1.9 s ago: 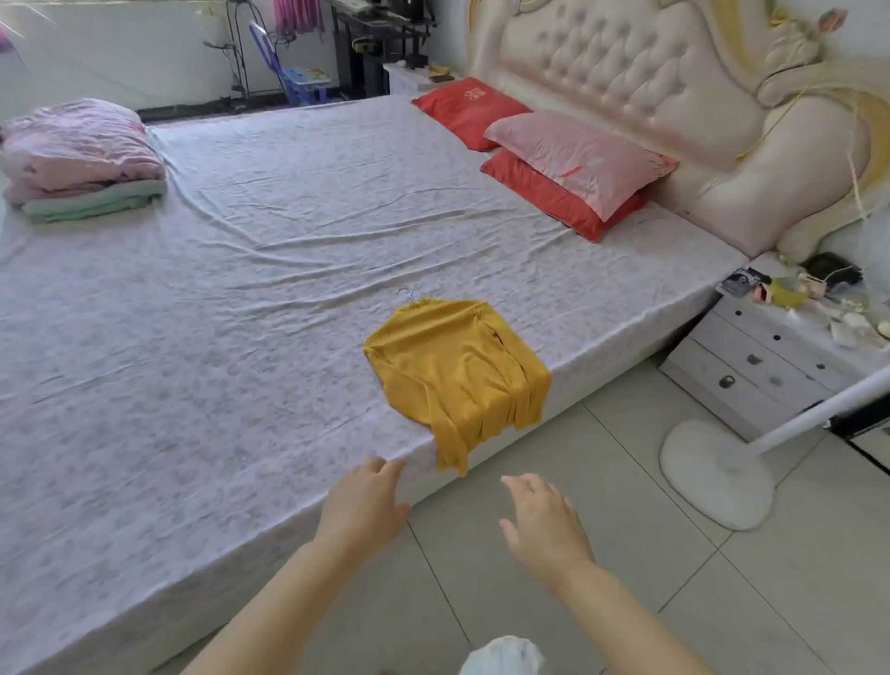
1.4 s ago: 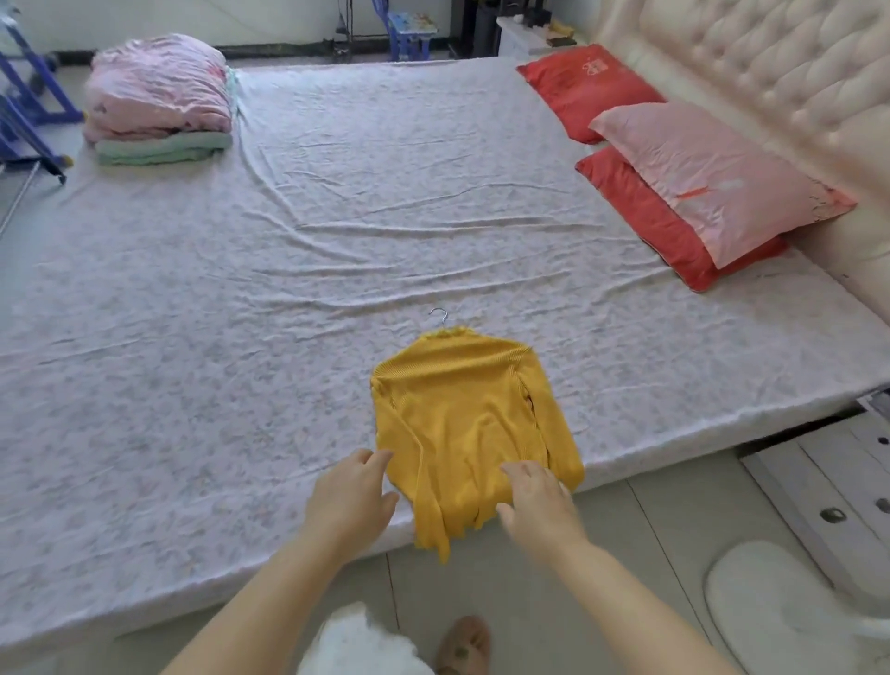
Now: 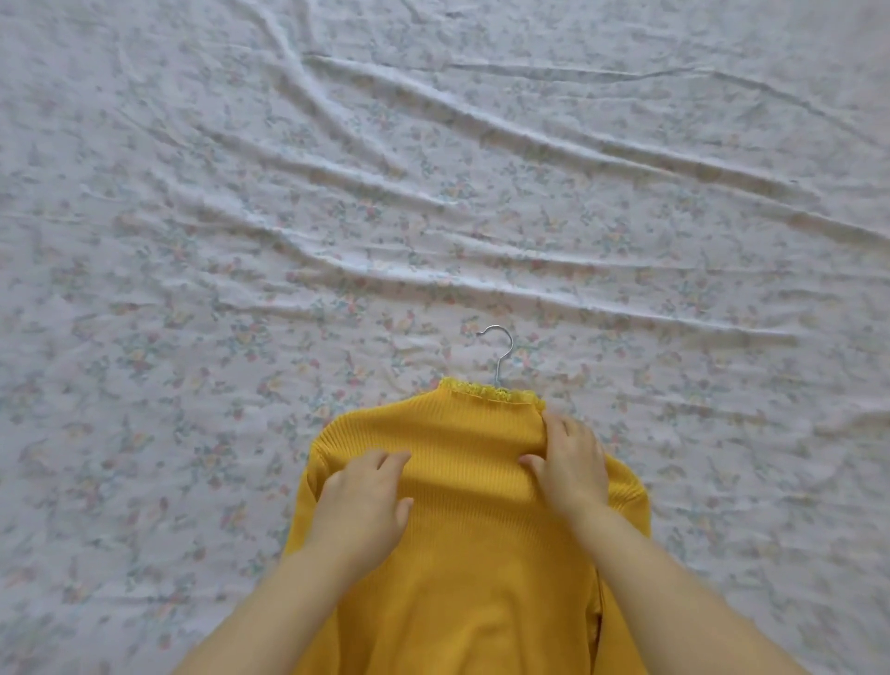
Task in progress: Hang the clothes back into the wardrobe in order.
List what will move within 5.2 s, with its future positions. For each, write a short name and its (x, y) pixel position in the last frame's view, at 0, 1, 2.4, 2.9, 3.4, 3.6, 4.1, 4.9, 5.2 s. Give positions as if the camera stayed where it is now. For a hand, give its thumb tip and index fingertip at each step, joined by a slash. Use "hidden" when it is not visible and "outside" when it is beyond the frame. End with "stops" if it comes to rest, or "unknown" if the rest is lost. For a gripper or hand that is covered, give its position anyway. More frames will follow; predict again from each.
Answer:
yellow ribbed sweater on a hanger: (470, 543) outside hidden hidden hidden hidden hidden hidden hidden
left hand: (416, 480)/(411, 429) outside unknown
right hand: (521, 447)/(544, 407) outside unknown

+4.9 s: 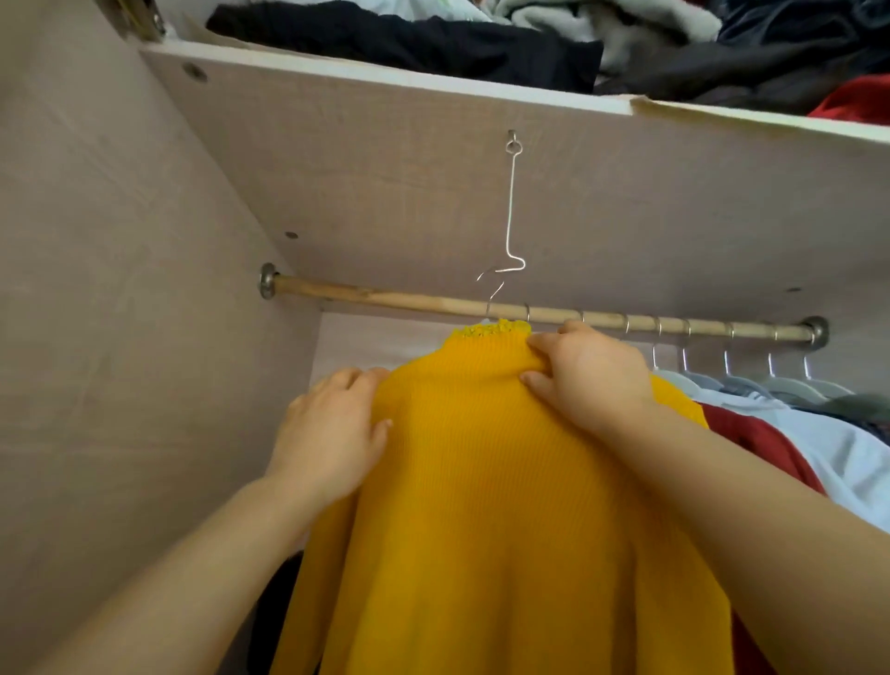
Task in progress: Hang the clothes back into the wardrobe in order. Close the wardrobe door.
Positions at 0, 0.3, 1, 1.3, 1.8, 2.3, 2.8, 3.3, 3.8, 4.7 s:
yellow ribbed sweater on a hanger: (508, 522) (500, 502) (498, 557) (523, 626) stops
left hand: (394, 407)/(387, 353) (399, 385)/(392, 336) (388, 482)/(381, 430) (371, 601)/(363, 540) outside unknown
right hand: (520, 364)/(530, 341) (511, 372)/(518, 351) (511, 466)/(507, 419) (456, 647)/(447, 585) outside unknown

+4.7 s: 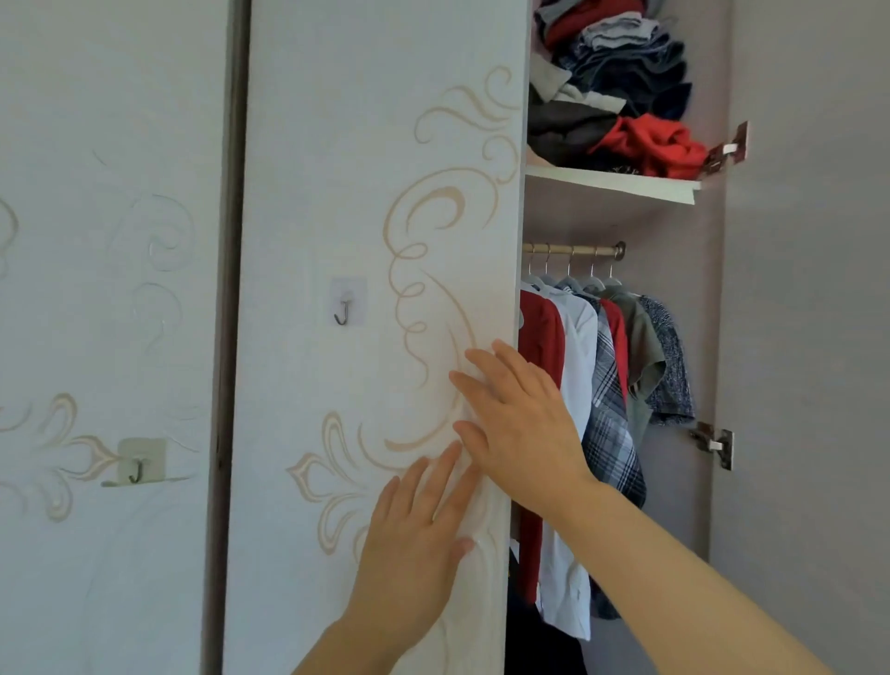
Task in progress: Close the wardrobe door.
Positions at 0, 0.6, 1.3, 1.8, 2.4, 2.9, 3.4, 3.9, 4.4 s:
white wardrobe door with gold scrollwork: (373, 362) (370, 376) (369, 386) (385, 408) stops
white wardrobe door with gold scrollwork and keyhole: (811, 362) (811, 362) (811, 362) (811, 362) (811, 362) outside (790, 447) (646, 417) (606, 394)
left hand: (474, 576)/(473, 479) (484, 496)/(491, 440) (478, 476)/(484, 431) (645, 532)/(653, 492) outside outside (764, 474)/(787, 427) (566, 432)/(575, 393) (511, 419)/(517, 386)
right hand: (461, 425)/(461, 379) (490, 405)/(488, 387) (485, 401)/(481, 378) (759, 580)/(750, 534) outside outside (769, 589)/(796, 514) (557, 513)/(576, 462) (512, 477)/(531, 442)

